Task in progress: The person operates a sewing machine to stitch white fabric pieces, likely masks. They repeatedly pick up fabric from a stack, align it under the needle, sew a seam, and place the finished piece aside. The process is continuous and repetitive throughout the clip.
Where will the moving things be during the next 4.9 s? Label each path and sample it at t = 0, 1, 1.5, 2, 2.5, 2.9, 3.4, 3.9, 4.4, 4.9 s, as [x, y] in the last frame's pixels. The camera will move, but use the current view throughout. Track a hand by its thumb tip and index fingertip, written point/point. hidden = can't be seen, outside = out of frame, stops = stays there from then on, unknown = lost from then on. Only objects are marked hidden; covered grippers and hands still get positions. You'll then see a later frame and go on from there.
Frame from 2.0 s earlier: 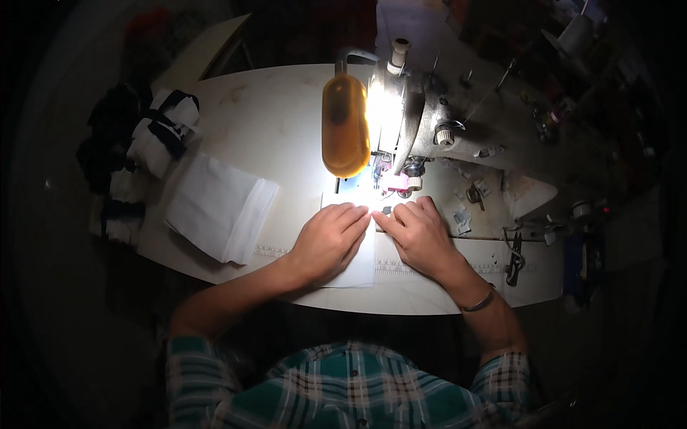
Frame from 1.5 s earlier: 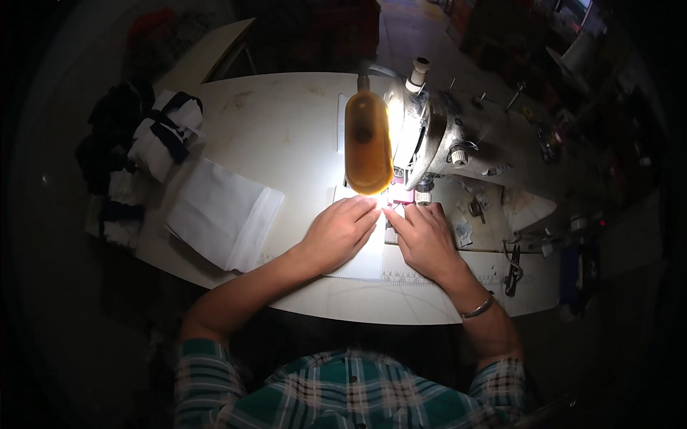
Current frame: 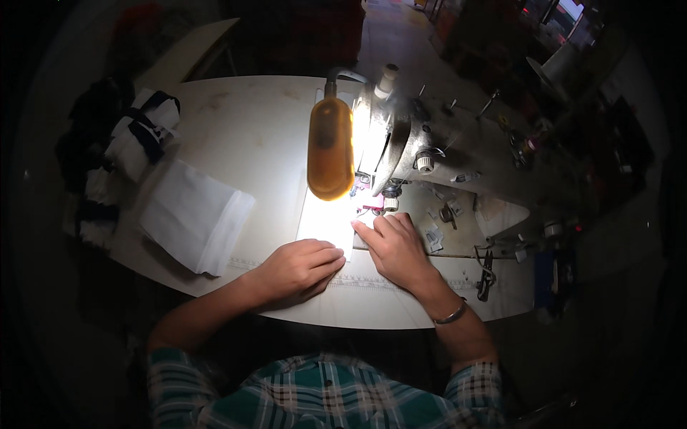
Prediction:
white fabric piece: [326, 214] [320, 189] [314, 177] [316, 163] [328, 143] [329, 122] [314, 125] stops
white fabric piece: [195, 217] [195, 217] [195, 217] [195, 217] [195, 217] [195, 217] [207, 212] [212, 217] [305, 254] [322, 257]
left hand: [333, 272]/[344, 260] [336, 241]/[348, 226] [340, 225]/[344, 212] [331, 214]/[344, 196] [337, 201]/[340, 196] [345, 171]/[351, 161] [164, 197]/[160, 191] [197, 202]/[183, 187] [291, 241]/[286, 228] [326, 224]/[321, 214]
right hand: [370, 239]/[354, 224] [370, 239]/[355, 226] [371, 235]/[354, 215] [374, 236]/[358, 218] [376, 235]/[364, 220] [379, 234]/[367, 219] [382, 231]/[369, 217] [383, 231]/[371, 217] [378, 236]/[367, 222] [369, 248]/[355, 239]

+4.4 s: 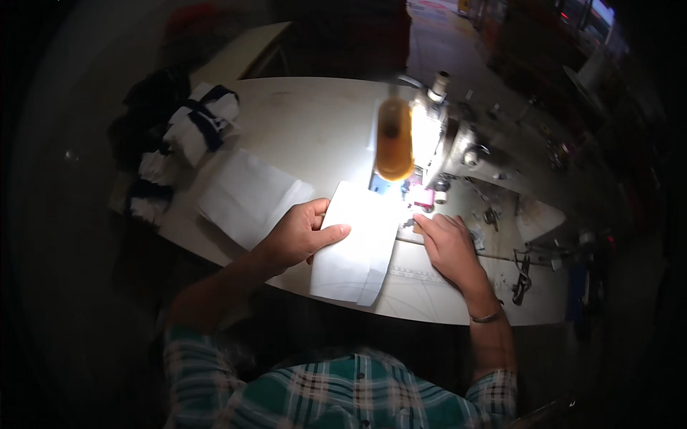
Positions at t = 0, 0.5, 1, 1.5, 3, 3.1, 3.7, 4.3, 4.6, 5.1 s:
white fabric piece: [357, 242] [372, 249] [376, 252] [375, 251] [381, 210] [381, 210] [378, 205] [378, 190] [375, 179] [372, 166]
left hand: [346, 228]/[341, 218] [378, 219]/[374, 208] [397, 213]/[393, 212] [393, 213]/[390, 210] [386, 244]/[396, 234] [386, 246]/[397, 237] [382, 255]/[392, 244] [385, 238]/[395, 226] [385, 229]/[395, 218] [384, 216]/[392, 204]
right hand: [425, 233]/[417, 219] [417, 244]/[404, 234] [413, 245]/[403, 236] [418, 241]/[406, 228] [422, 230]/[408, 215] stops

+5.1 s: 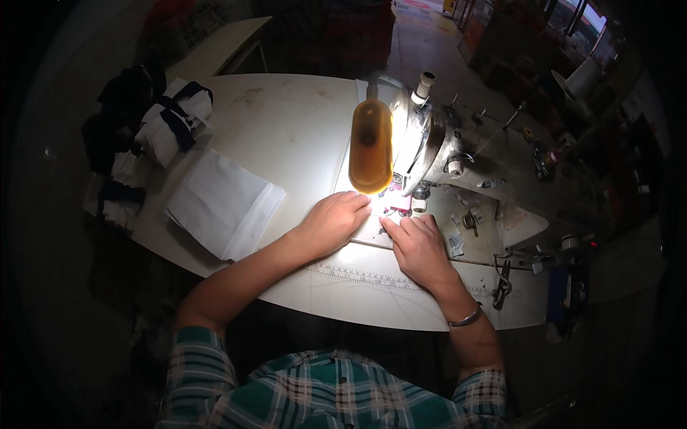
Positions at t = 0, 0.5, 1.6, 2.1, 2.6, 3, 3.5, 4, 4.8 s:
white fabric piece: [347, 169] [347, 157] [359, 127] stops
white fabric piece: [224, 205] [224, 205] [224, 205] [232, 209] [284, 213] [349, 250] [348, 255] [353, 255] [358, 255]
left hand: [359, 220]/[367, 207] [353, 206]/[367, 195] [244, 179]/[247, 160] [221, 196]/[215, 189] [291, 210]/[289, 200] [342, 220]/[342, 197] [342, 215]/[342, 208] [366, 214]/[357, 212] [363, 243]/[370, 228]
right hand: [397, 237]/[382, 221] [397, 238]/[382, 222] [402, 238]/[391, 224] [403, 233]/[393, 221] [398, 236]/[389, 223] [398, 241]/[386, 228] [390, 246]/[377, 236] [388, 248]/[378, 237] [389, 241]/[376, 227]

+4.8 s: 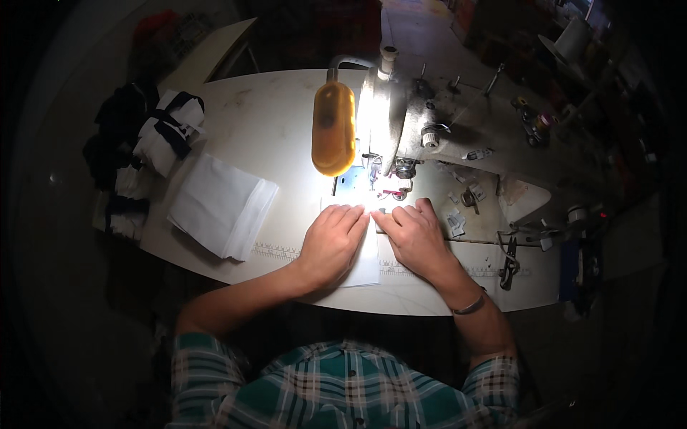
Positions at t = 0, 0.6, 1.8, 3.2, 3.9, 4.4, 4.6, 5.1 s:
white fabric piece: [356, 242] [359, 226] [348, 206] [341, 169] [340, 155] [347, 143] [353, 135] [358, 112]
left hand: [361, 231]/[366, 215] [362, 215]/[370, 201] [352, 262]/[362, 251] [362, 222]/[367, 210] [358, 204]/[367, 191] [362, 193]/[363, 189] [363, 187]/[364, 182] [356, 166]/[362, 148]
right hand: [388, 226]/[373, 213] [395, 219]/[378, 203] [394, 222]/[376, 208] [395, 226]/[380, 210] [396, 224]/[378, 207] [398, 225]/[382, 208] stops

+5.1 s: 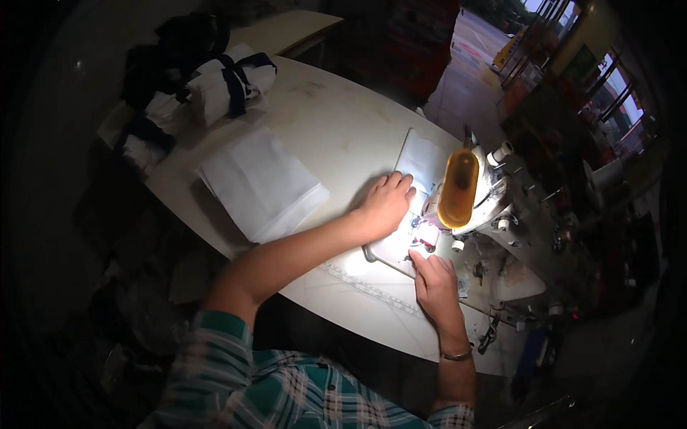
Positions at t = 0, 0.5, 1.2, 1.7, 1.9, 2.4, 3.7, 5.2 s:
white fabric piece: [262, 184] [270, 187] [287, 196] [373, 261] [367, 261] [362, 272] [373, 276] [387, 241]
left hand: [396, 205]/[408, 192] [229, 152]/[226, 147] [297, 192]/[293, 182] [371, 236]/[373, 218] [372, 232]/[375, 215] [378, 234]/[377, 233] [376, 268]/[391, 257] [371, 289]/[386, 283]
right hand: [417, 270]/[410, 252] [417, 269]/[410, 251] [415, 269]/[409, 252] [415, 269]/[411, 252] [410, 274]/[401, 259] [399, 283]/[391, 273] [401, 273]/[394, 257] [415, 266]/[406, 246]

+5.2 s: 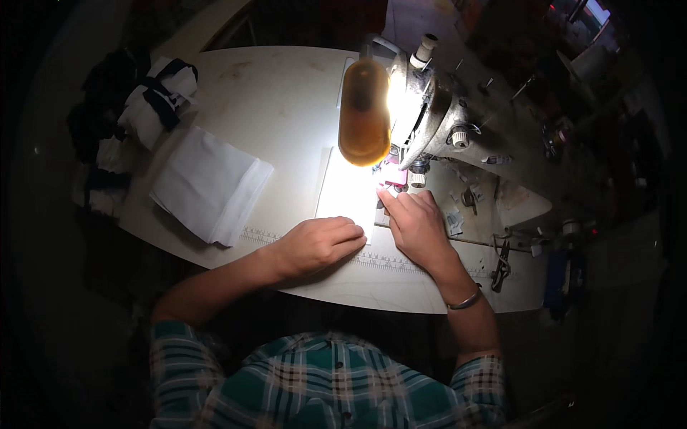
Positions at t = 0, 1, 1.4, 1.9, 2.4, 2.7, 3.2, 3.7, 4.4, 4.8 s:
white fabric piece: [347, 195] [344, 173] [339, 163] [334, 144] [335, 132] [347, 122] [357, 96] [348, 94] stops
white fabric piece: [211, 187] [211, 187] [211, 187] [211, 187] [211, 187] [211, 187] [211, 187] [222, 181] [222, 186] [235, 190]
left hand: [350, 251]/[363, 240] [352, 225]/[363, 212] [349, 215]/[362, 200] [350, 198]/[359, 184] [349, 185]/[361, 169] [351, 173]/[358, 166] [361, 148]/[368, 134] [174, 166]/[171, 163] [204, 174]/[198, 162] [244, 182]/[239, 175]

